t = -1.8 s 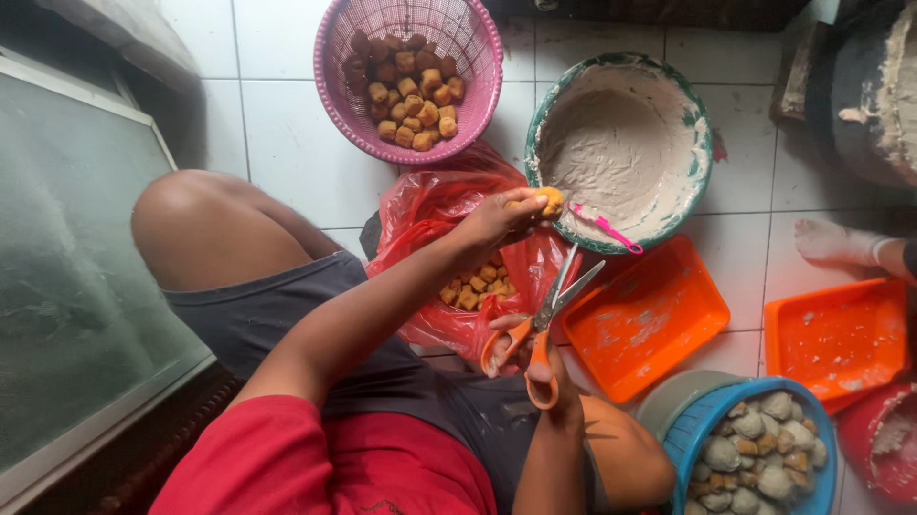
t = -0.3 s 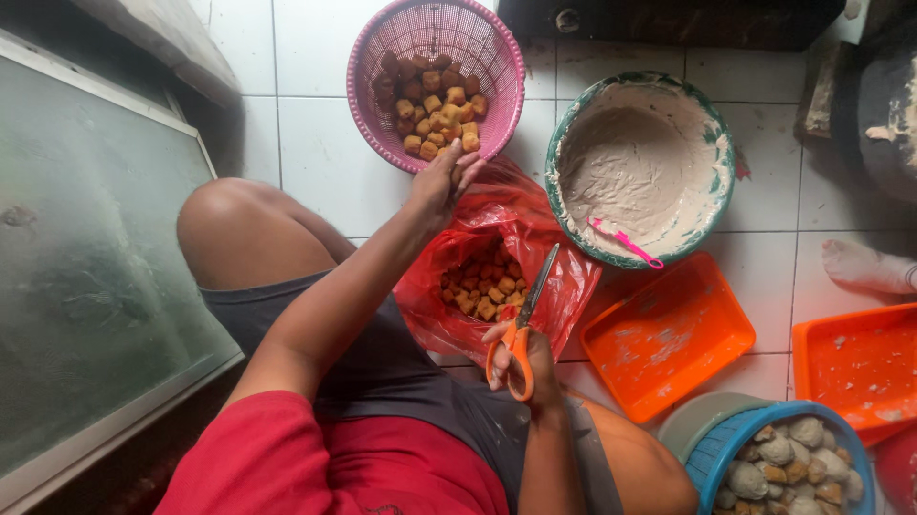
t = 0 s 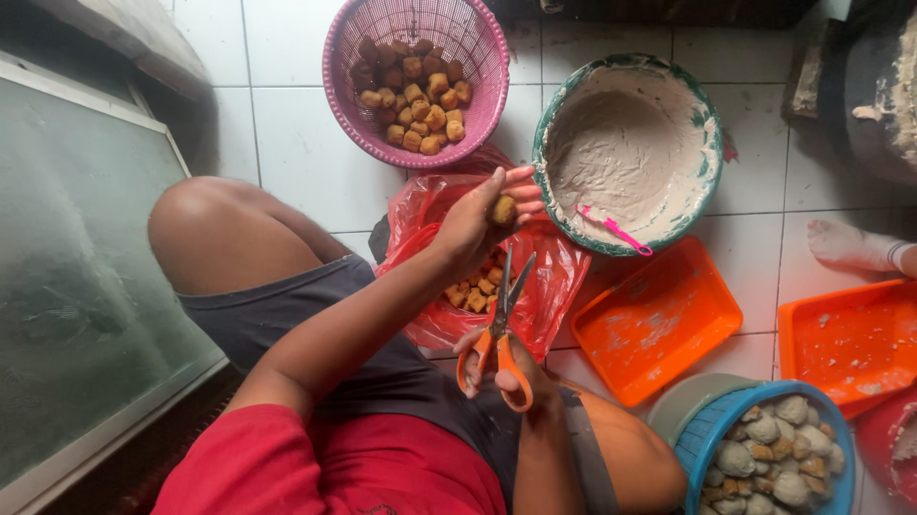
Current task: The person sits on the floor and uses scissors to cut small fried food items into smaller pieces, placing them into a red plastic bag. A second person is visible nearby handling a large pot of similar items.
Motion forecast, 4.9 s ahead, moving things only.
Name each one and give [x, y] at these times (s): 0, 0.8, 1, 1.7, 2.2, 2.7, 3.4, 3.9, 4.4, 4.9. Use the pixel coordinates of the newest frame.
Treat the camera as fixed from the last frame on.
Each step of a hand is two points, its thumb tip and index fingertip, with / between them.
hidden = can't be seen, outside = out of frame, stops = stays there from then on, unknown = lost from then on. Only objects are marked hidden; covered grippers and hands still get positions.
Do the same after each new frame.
orange-handled scissors: [500, 326] [559, 322] [571, 325] [549, 325] [543, 324] [546, 326] [538, 342] [531, 305] [576, 302] [543, 334]
fried tofu cube: hidden hidden hidden hidden hidden [515, 236] [563, 252] [518, 185] hidden hidden
fried tofu cube: hidden hidden hidden hidden hidden hidden [543, 250] [495, 233] [526, 226] [564, 219]
left hand: [494, 172]/[528, 174] [460, 135]/[437, 105] [493, 269]/[503, 264] [460, 274]/[459, 269] [457, 275]/[456, 271] [505, 221]/[515, 239] [567, 265]/[571, 259] [514, 188]/[525, 189] [545, 269]/[548, 255] [543, 215]/[549, 221]
right hand: [509, 382]/[462, 350] [540, 353]/[521, 334] [561, 358]/[537, 336] [535, 346]/[518, 336] [531, 345]/[509, 334] [535, 358]/[509, 339] [548, 407]/[489, 359] [526, 315]/[502, 320] [537, 301]/[531, 303] [555, 382]/[495, 346]

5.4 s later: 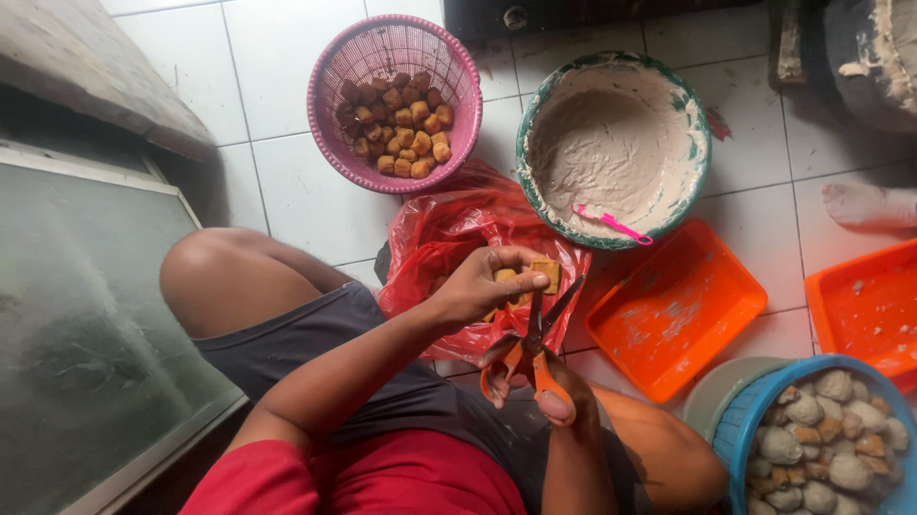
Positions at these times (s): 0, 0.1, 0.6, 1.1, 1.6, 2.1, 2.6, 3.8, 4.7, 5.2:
orange-handled scissors: [533, 342] [524, 335] [514, 332] [524, 331] [509, 340] [511, 333] [566, 323] [530, 342] [525, 344] [541, 334]
fried tofu cube: [545, 276] [541, 271] [530, 281] [439, 160] [439, 160] [439, 160] hidden hidden hidden hidden
fried tofu cube: [504, 278] [499, 276] [490, 279] [456, 208] [513, 242] [524, 285] hidden hidden hidden hidden
fried tofu cube: hidden hidden hidden hidden hidden hidden hidden [525, 238] [538, 292] [454, 206]
left hand: [539, 275]/[545, 270] [537, 280]/[543, 274] [522, 284]/[528, 276] [452, 170]/[480, 177] [508, 240]/[502, 206] [523, 298]/[517, 232] [390, 178]/[351, 156] [513, 240]/[529, 230] [548, 316]/[543, 278] [457, 203]/[457, 192]
right hand: [567, 407]/[488, 361] [542, 397]/[486, 357] [493, 365]/[484, 346] [512, 359]/[495, 347] [531, 397]/[472, 368] [488, 367]/[481, 353] [524, 340]/[527, 326] [559, 404]/[488, 351] [504, 364]/[506, 356] [522, 354]/[510, 339]

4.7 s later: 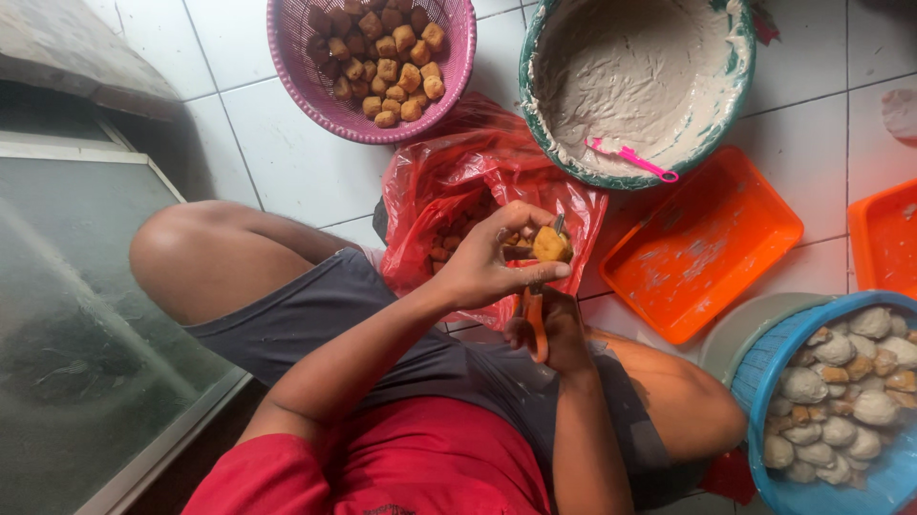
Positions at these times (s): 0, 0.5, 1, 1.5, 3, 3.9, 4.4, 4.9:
orange-handled scissors: [536, 293] [553, 283] [574, 280] [550, 279] [606, 283] [596, 290] [554, 319] [565, 325]
fried tofu cube: [550, 245] [451, 140] hidden hidden hidden hidden hidden hidden
fried tofu cube: hidden hidden hidden hidden hidden hidden [542, 208] [554, 282]
fried tofu cube: hidden hidden hidden hidden hidden hidden [513, 203] [528, 265]
left hand: [561, 272]/[556, 227] [453, 136]/[453, 122] [483, 263]/[492, 246] [533, 180]/[543, 186] [485, 255]/[485, 245] [500, 261]/[490, 239] [543, 214]/[559, 196] [553, 299]/[538, 276]
right hand: [513, 315]/[516, 306] [532, 307]/[520, 289] [555, 306]/[538, 288] [560, 326]/[506, 284] [590, 326]/[565, 289] [586, 334]/[557, 301] [601, 373]/[499, 345] [610, 386]/[515, 358]

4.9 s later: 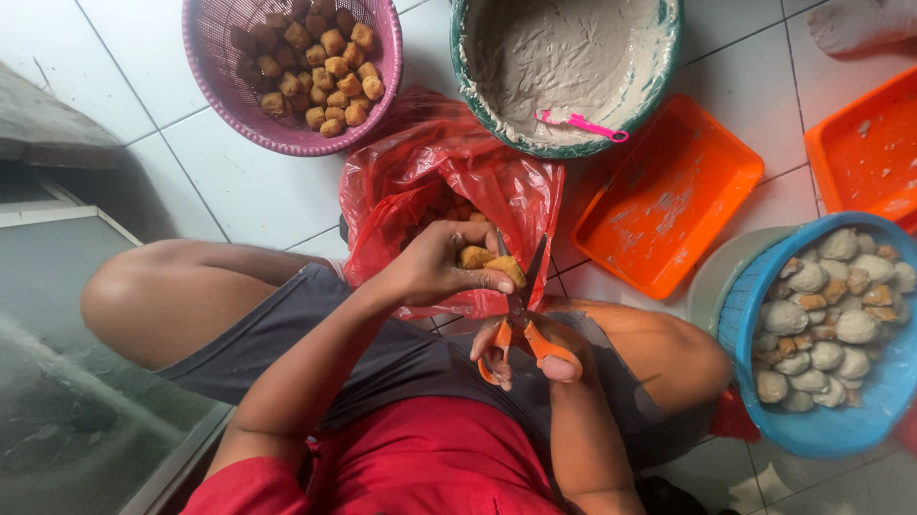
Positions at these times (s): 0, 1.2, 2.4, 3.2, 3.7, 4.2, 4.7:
orange-handled scissors: [517, 312] [525, 239] [500, 276] [470, 294] [478, 280] [482, 263] [563, 251]
fried tofu cube: [476, 257] hidden [502, 224] hidden hidden hidden hidden
fried tofu cube: hidden hidden [470, 228] [450, 154] [484, 207] [486, 217] hidden
left hand: [506, 288]/[488, 267] [484, 209]/[500, 208] [500, 228]/[509, 227] [432, 147]/[462, 128] [475, 198]/[480, 177] [479, 215]/[482, 197] [426, 186]/[410, 155]
right hand: [566, 367]/[477, 353] [488, 257]/[489, 258] [512, 328]/[474, 303] [508, 352]/[447, 323] [484, 342]/[450, 300] [456, 293]/[456, 282] [531, 273]/[531, 260]

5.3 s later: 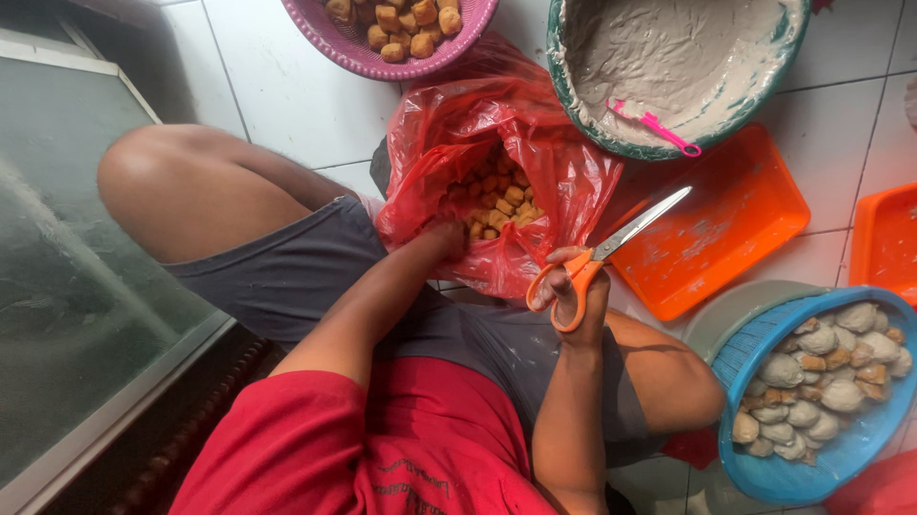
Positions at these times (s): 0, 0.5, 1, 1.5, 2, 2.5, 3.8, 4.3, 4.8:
orange-handled scissors: [596, 256] [580, 252] [547, 260] [537, 286] [536, 278] [570, 253] [545, 294] [528, 271] [561, 258]
fried tofu cube: hidden hidden [528, 178] [559, 160] [560, 205] [508, 120] hidden hidden hidden
fried tofu cube: hidden hidden hidden hidden [532, 214] hidden [566, 215] [551, 228] hidden
fried tofu cube: hidden hidden hidden hidden hidden hidden [527, 207] [515, 216] [442, 77]
left hand: [469, 244]/[464, 225] [465, 259]/[457, 254] [526, 150]/[539, 185] [557, 151]/[562, 172] [560, 210]/[550, 225] [486, 109]/[512, 134] [560, 215]/[566, 207] [546, 235]/[546, 220] [447, 71]/[453, 47]
right hand: [559, 276]/[552, 256] [547, 271]/[543, 253] [534, 299]/[510, 265] [558, 353]/[494, 299] [511, 331]/[508, 304] [539, 273]/[528, 266] [579, 371]/[491, 309] [495, 322]/[490, 289] [538, 282]/[520, 270]

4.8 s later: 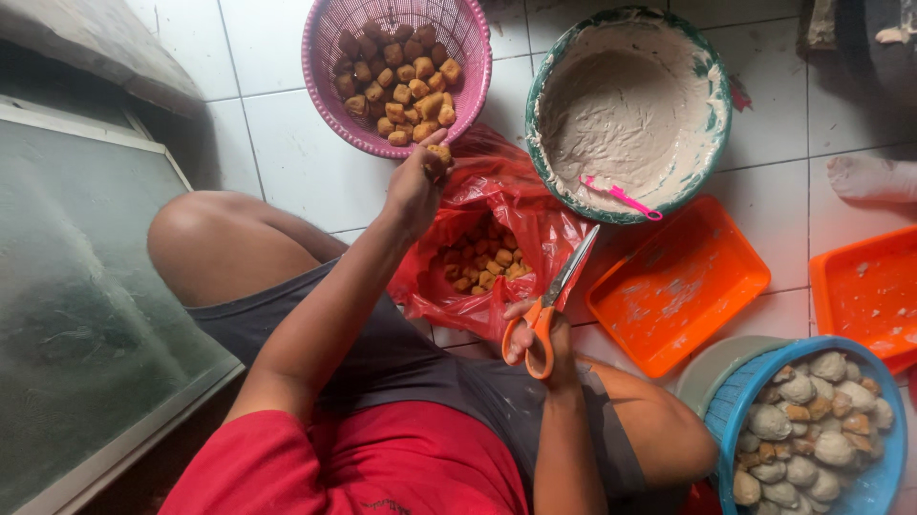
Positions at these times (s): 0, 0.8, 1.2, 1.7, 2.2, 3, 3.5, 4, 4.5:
orange-handled scissors: [547, 303] [513, 319] [518, 315] [520, 308] [530, 296] [588, 309] [582, 301] [565, 301] [553, 298]
fried tofu cube: [438, 157] [521, 213] [531, 260] [540, 259] [477, 193] hidden hidden hidden hidden
left hand: [443, 152]/[447, 134] [516, 217]/[519, 183] [527, 272]/[536, 225] [520, 256]/[531, 237] [468, 193]/[469, 187] [503, 298]/[489, 264] [502, 291]/[500, 278] [491, 282]/[480, 273] [515, 206]/[526, 212]
right hand: [528, 325]/[511, 316] [540, 383]/[475, 341] [518, 367]/[480, 336] [492, 350]/[485, 327] [513, 319]/[499, 315] [571, 332]/[553, 320] [562, 326]/[545, 316] [546, 329]/[530, 305] [524, 334]/[510, 299]

